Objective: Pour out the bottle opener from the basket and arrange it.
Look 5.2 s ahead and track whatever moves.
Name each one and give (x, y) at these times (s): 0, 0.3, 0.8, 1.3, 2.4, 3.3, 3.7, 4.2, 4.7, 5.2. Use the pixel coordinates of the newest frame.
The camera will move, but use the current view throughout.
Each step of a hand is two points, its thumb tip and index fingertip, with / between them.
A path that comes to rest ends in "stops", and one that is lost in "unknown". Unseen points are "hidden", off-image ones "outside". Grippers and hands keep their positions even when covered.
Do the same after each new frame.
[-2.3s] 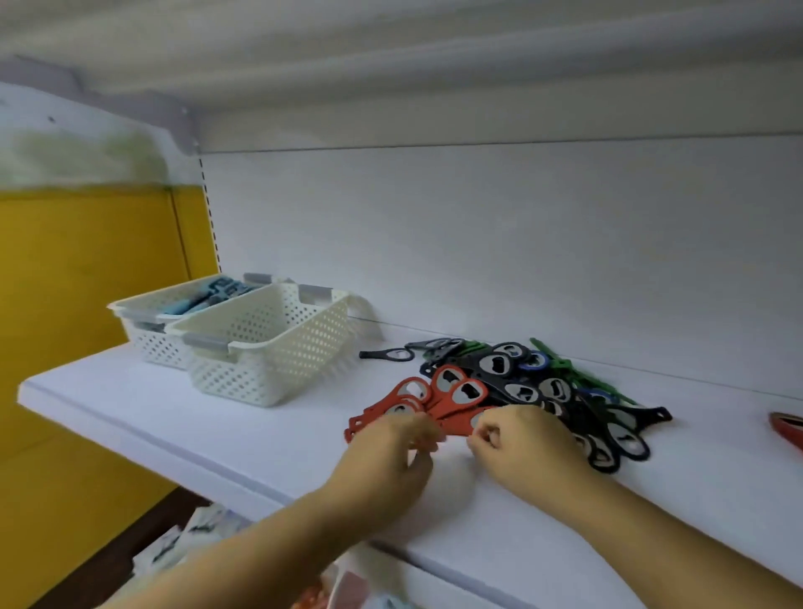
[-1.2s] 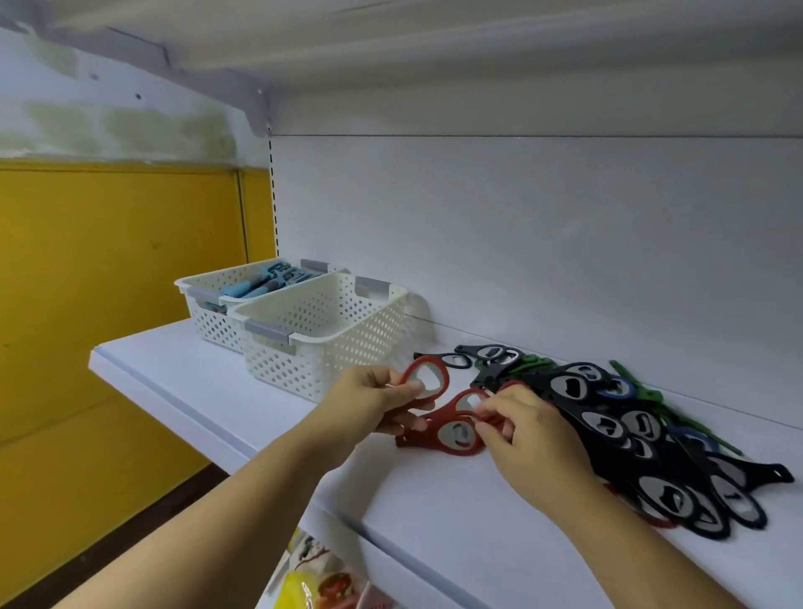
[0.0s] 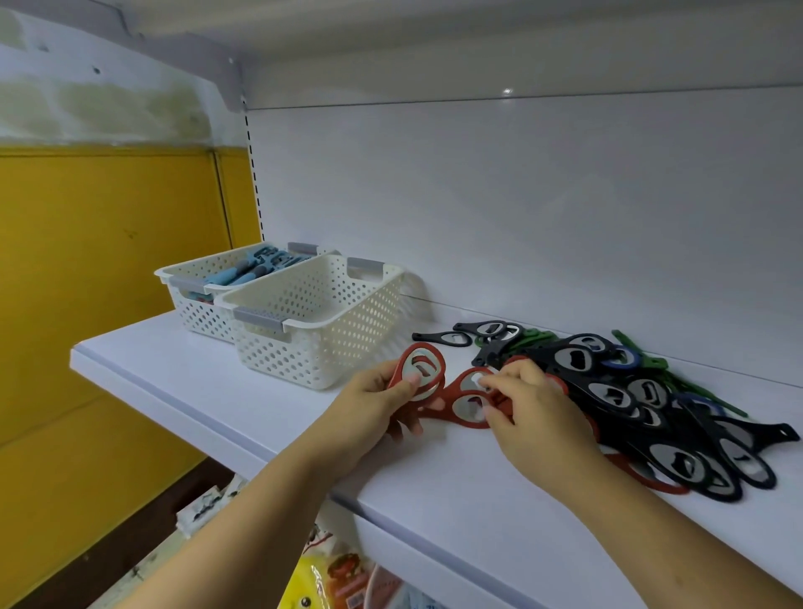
stack of red bottle openers: (414, 379) (411, 377) (428, 397) (414, 376) (441, 394) (701, 527) outside outside outside outside
left hand: (420, 373)/(435, 384) (415, 375)/(427, 370) (437, 392)/(449, 387) (415, 369)/(424, 364) (457, 406)/(456, 383) (742, 535)/(758, 530) outside outside outside outside
right hand: (482, 395)/(477, 370) (474, 405)/(486, 385) (472, 395)/(470, 395) (477, 408)/(463, 374) (467, 398)/(457, 391) (684, 453)/(661, 412) outside outside outside outside

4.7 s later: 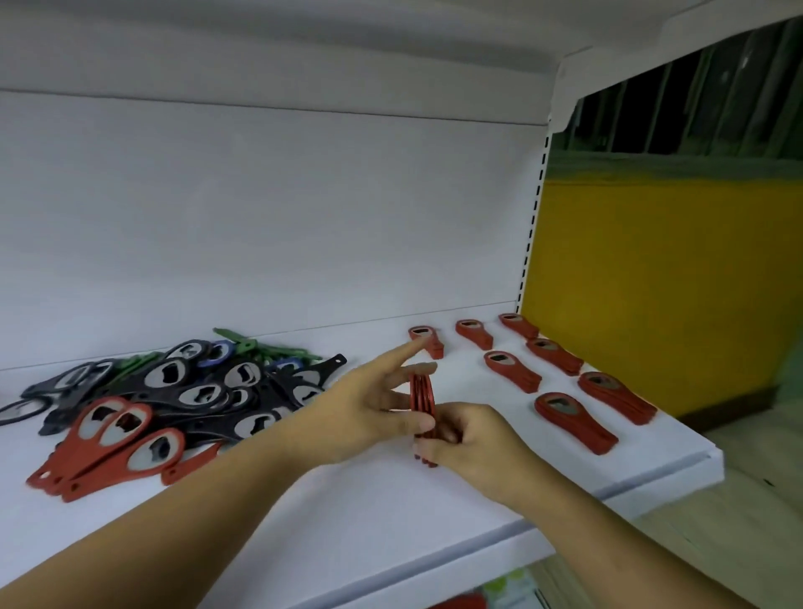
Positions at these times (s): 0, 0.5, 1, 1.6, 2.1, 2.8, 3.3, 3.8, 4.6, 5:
stack of red bottle openers: (424, 417) (407, 414) (384, 421) (425, 383) (439, 375) (422, 369) hidden hidden hidden hidden
stack of red bottle openers: (78, 438) (78, 438) (78, 438) (78, 438) (78, 438) (78, 438) (84, 434) (23, 428) (6, 455) (23, 467)
left hand: (435, 426)/(437, 340) (426, 441)/(433, 382) (401, 416)/(413, 371) (404, 431)/(400, 391) (403, 439)/(406, 416) (7, 468)/(6, 460) (63, 445)/(44, 473) outside (38, 444)/(64, 410) (62, 446)/(76, 404)
right hand: (414, 443)/(416, 443) (396, 462)/(400, 453) (398, 462)/(408, 473) (448, 412)/(473, 401) (438, 376)/(477, 368) (155, 410)/(174, 432) (168, 415)/(180, 432) (126, 441)/(116, 391) (120, 462)/(98, 454) (134, 439)/(133, 391)

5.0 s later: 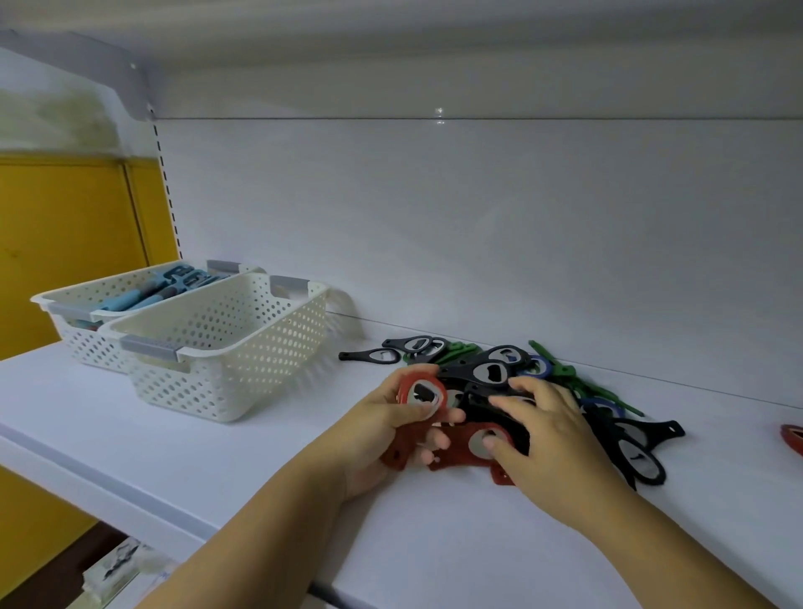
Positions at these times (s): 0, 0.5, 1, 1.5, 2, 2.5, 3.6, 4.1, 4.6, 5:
stack of red bottle openers: (413, 412) (392, 398) (431, 444) (427, 436) (426, 439) (424, 441) (410, 424) (452, 430) (471, 464) (460, 483)
left hand: (436, 407)/(448, 376) (405, 391)/(418, 352) (470, 425)/(482, 416) (445, 453)/(471, 396) (448, 438)/(472, 384) (451, 416)/(461, 389) (425, 391)/(422, 375) (477, 424)/(471, 408) (488, 489)/(498, 416) (489, 508)/(488, 433)
right hand: (479, 426)/(481, 381) (485, 430)/(479, 431) (475, 423)/(464, 405) (491, 463)/(487, 451) (486, 477)/(482, 455) (483, 452)/(482, 455) (443, 432)/(437, 436) (438, 486)/(464, 486) (458, 516)/(479, 524) (442, 543)/(460, 546)

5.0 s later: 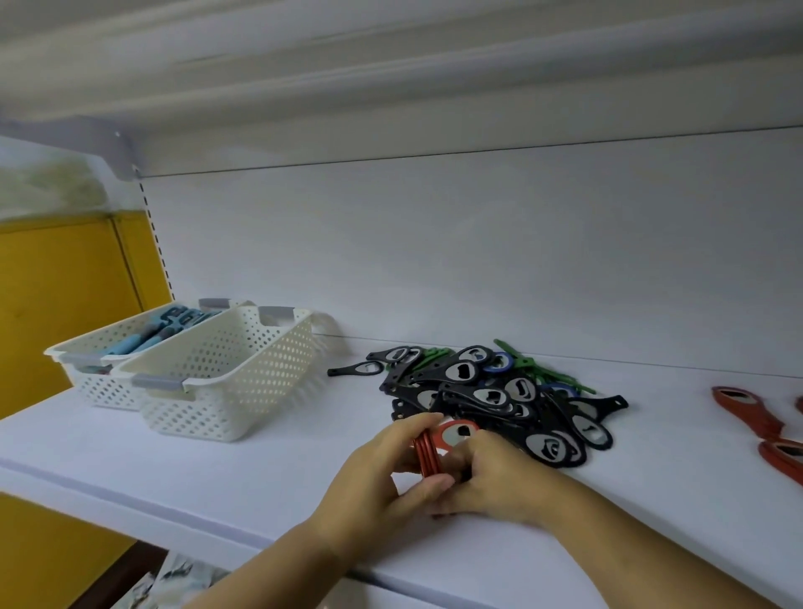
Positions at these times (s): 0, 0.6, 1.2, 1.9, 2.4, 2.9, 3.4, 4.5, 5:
stack of red bottle openers: (429, 461) (466, 462) (679, 518) outside outside outside stops
red bottle opener: (453, 436) (453, 436) (453, 436) (453, 436) (453, 436) (453, 436) (453, 436) (584, 454) outside
left hand: (452, 476)/(447, 417) (483, 476)/(477, 407) (759, 541)/(746, 457) (688, 499)/(706, 508) (611, 498)/(623, 511) (606, 487)/(623, 492) (526, 431)/(551, 436) (576, 455)/(571, 457) (750, 497)/(752, 505)
right hand: (418, 511)/(432, 511) (471, 507)/(484, 522) (707, 595)/outside outside outside outside (533, 437)/(553, 461) (591, 469)/(606, 455) outside

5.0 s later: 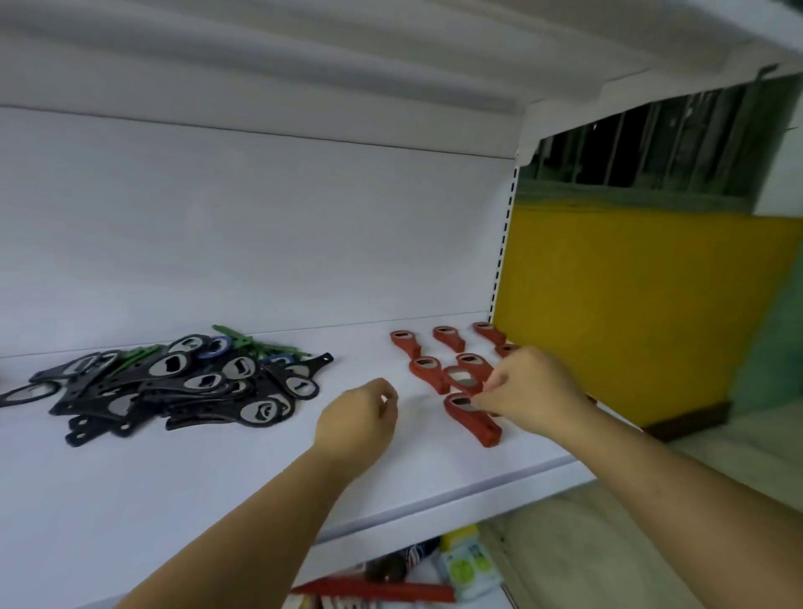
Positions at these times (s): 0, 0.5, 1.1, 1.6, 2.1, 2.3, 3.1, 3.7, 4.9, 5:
red bottle opener: (467, 380) (473, 391) (472, 410) (482, 409) stops
stack of black bottle openers: (309, 367) (309, 367) (309, 367) (309, 367) (310, 366) (307, 368) (294, 363) (225, 356) (215, 374) (214, 374)
left hand: (390, 396)/(393, 401) (376, 406)/(388, 412) (378, 409)/(391, 413) (349, 390)/(359, 371) (242, 396)/(255, 404) (193, 366)/(212, 367) (214, 344)/(225, 339) (238, 353)/(236, 337) (216, 335)/(233, 329) (207, 330)/(232, 330)
right hand: (469, 395)/(496, 410) (468, 397)/(504, 402) (449, 379)/(484, 395) (368, 393)/(371, 378) (308, 350)/(332, 340) (312, 346)/(326, 343) (301, 345)/(304, 354) (305, 378)/(317, 364) (304, 362)/(322, 374) (285, 369)/(311, 380)

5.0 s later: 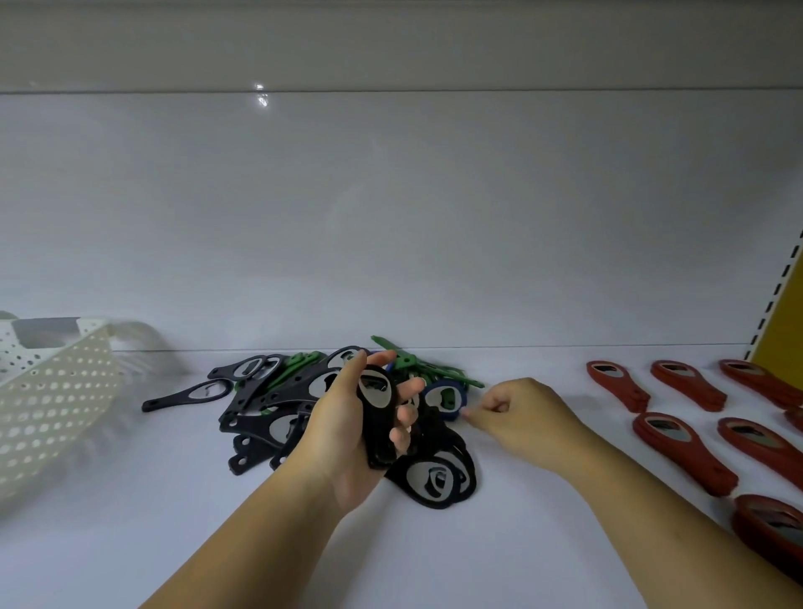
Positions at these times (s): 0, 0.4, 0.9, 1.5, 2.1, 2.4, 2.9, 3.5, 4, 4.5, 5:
stack of black bottle openers: (378, 412) (377, 413) (367, 411) (415, 454) (387, 415) (383, 413) (417, 455) (409, 402) (457, 410) (463, 436) (449, 420)
left hand: (372, 352)/(399, 354) (362, 350)/(405, 364) (352, 344)/(405, 364) (450, 438)/(467, 402) (398, 366)/(411, 357) (374, 343)/(405, 359) (446, 381)/(477, 404) (442, 384)/(429, 356) (480, 439)/(479, 353) (488, 467)/(493, 384) (457, 410)/(454, 360)
right hand: (457, 408)/(488, 426) (441, 440)/(458, 447) (463, 403)/(471, 421) (454, 377)/(454, 390) (440, 455)/(469, 454) (469, 392)/(468, 408) (426, 394)/(426, 382) (407, 473)/(422, 475) (436, 470)/(449, 457) (449, 500)/(473, 483) (453, 467)/(479, 463)

